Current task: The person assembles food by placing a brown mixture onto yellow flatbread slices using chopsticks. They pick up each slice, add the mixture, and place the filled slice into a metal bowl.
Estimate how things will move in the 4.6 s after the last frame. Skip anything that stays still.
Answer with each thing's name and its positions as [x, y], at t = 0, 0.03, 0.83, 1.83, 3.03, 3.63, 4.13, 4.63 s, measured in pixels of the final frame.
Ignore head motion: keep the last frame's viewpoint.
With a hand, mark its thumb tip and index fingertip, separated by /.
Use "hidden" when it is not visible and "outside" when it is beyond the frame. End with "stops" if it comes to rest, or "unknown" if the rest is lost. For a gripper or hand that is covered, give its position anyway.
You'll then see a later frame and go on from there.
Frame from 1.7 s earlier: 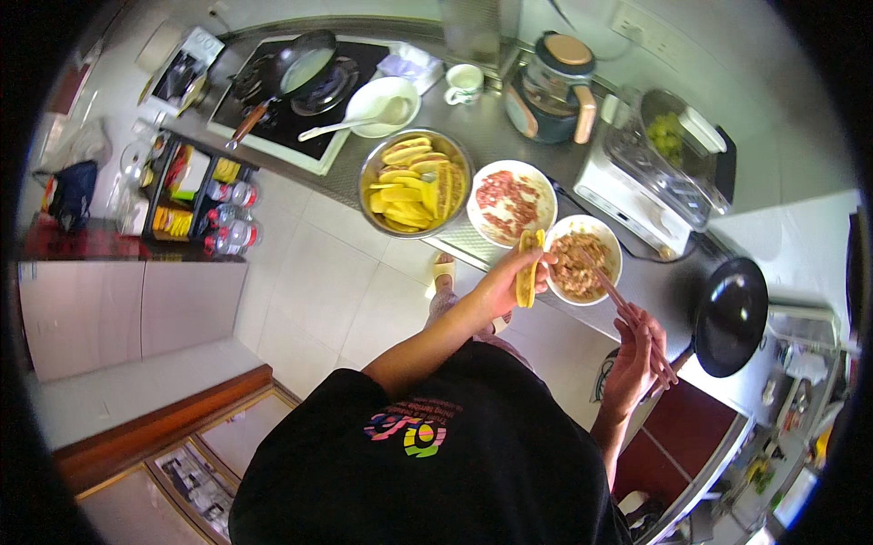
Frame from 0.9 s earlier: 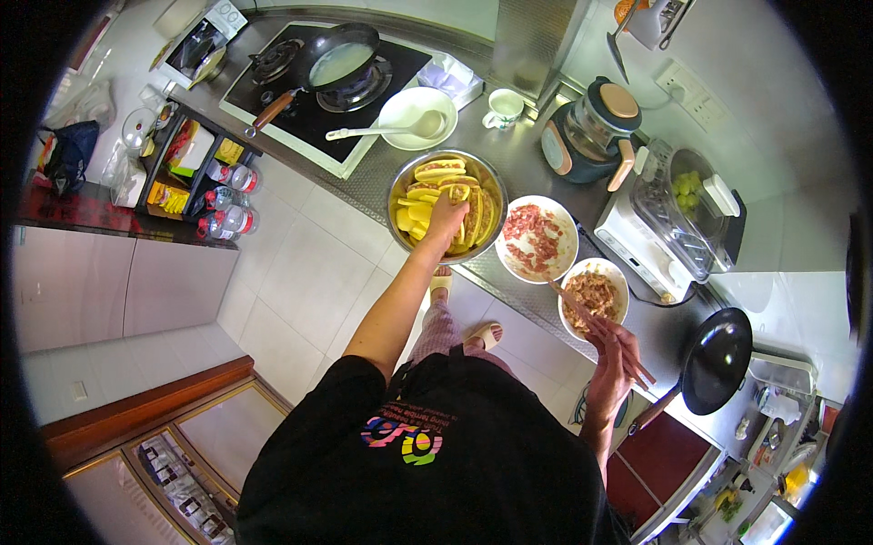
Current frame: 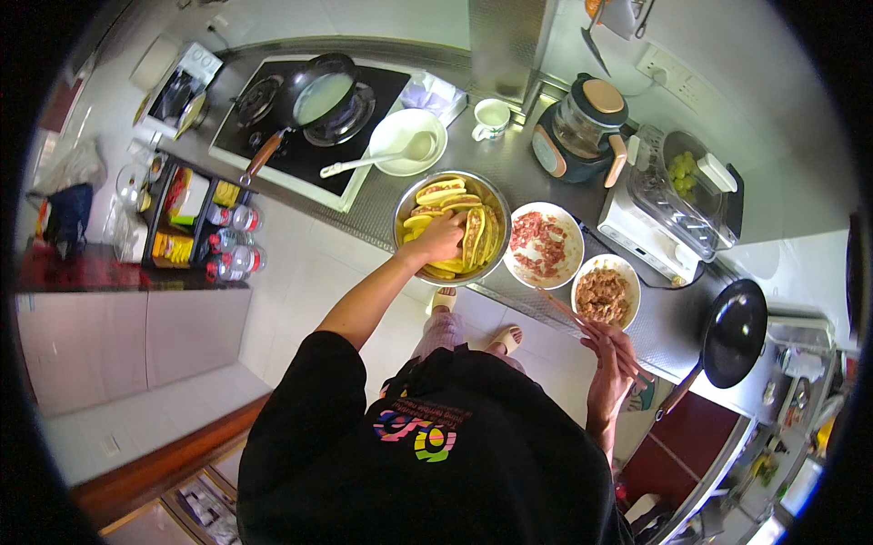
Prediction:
pair of reddish chopsticks: [595, 334] [588, 331] [551, 343] [545, 360] [559, 357] stops
left hand: [464, 248]/[470, 230] [464, 249]/[471, 231] [424, 246]/[432, 240] [442, 263]/[445, 259] [413, 260]/[428, 241] [434, 251]/[446, 242] [427, 261]/[448, 248] [409, 257]/[435, 251]
right hand: [610, 335]/[600, 326] [608, 336]/[599, 326] [563, 350]/[562, 337] [557, 367]/[556, 355] [569, 364]/[569, 353] stops

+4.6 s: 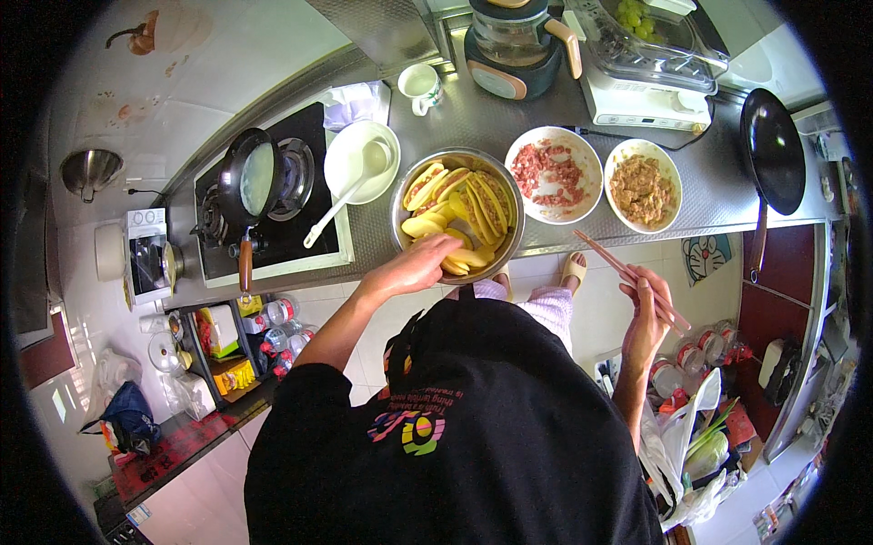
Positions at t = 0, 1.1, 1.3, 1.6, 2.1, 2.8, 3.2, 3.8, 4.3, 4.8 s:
pair of reddish chopsticks: [632, 279] [628, 289] [638, 283] [686, 269] [698, 233] [689, 217] [686, 219] [692, 228] [710, 227] [708, 241]
yellow slit slice: [423, 226] [435, 229] [431, 220] [428, 210] [428, 229] [585, 218] [598, 201] [609, 204] [634, 188] [637, 183]
left hand: [436, 266]/[456, 244] [448, 245]/[448, 237] [430, 226]/[435, 217] [425, 221]/[437, 194] [415, 215]/[433, 206] [590, 219]/[584, 208] [591, 197]/[595, 192] [608, 192]/[609, 192] [631, 174]/[630, 175] [631, 166]/[631, 168]
right hand: [646, 279]/[638, 270] [642, 287]/[635, 276] [653, 282]/[647, 271] [691, 263]/[687, 251] [697, 229]/[693, 213] [694, 211]/[686, 201] [697, 216]/[687, 205] [705, 226]/[696, 214] [726, 230]/[715, 213] [721, 242]/[712, 225]

